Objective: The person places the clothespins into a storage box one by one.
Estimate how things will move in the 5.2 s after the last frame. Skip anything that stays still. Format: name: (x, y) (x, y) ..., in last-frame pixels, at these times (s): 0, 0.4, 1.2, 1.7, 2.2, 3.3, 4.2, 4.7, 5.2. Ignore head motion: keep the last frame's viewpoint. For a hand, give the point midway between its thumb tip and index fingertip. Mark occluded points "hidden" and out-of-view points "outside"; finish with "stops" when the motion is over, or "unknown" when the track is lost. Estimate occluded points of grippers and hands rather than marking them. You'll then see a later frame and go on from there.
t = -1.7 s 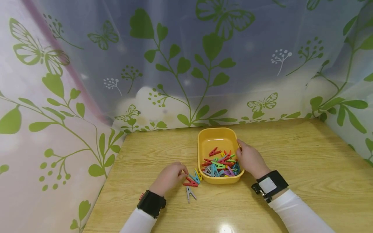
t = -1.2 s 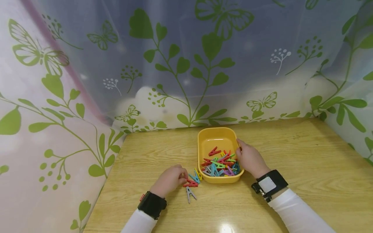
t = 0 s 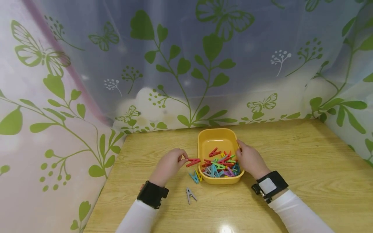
red clothespin: (193, 162) (207, 161) (219, 168) (225, 174) stops
light blue clothespin: (195, 177) (195, 177) (195, 177) (195, 177) (195, 177) (194, 178) (190, 156) (209, 157) (211, 161)
left hand: (188, 159) (201, 157) (213, 164) (215, 166) (200, 159) (189, 175) (186, 159) (202, 157) (204, 160)

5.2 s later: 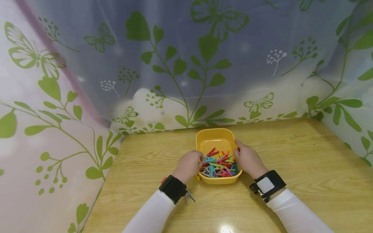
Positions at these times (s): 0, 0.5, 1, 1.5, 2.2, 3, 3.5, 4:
grey clothespin: (189, 196) (189, 196) (189, 196) (189, 196) (189, 197) (188, 198) (185, 176) (197, 159)
left hand: (202, 160) (203, 162) (194, 163) (191, 178) (194, 195) (192, 192) (189, 173) (199, 157)

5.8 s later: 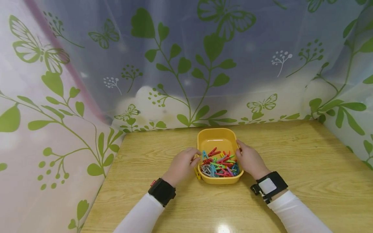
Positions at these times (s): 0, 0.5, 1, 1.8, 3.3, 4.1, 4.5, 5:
yellow clothespin: (198, 173) (198, 173) (197, 173) (195, 171) (209, 160) (210, 162) stops
left hand: (200, 155) (191, 159) (195, 167) (191, 168) (205, 159) stops

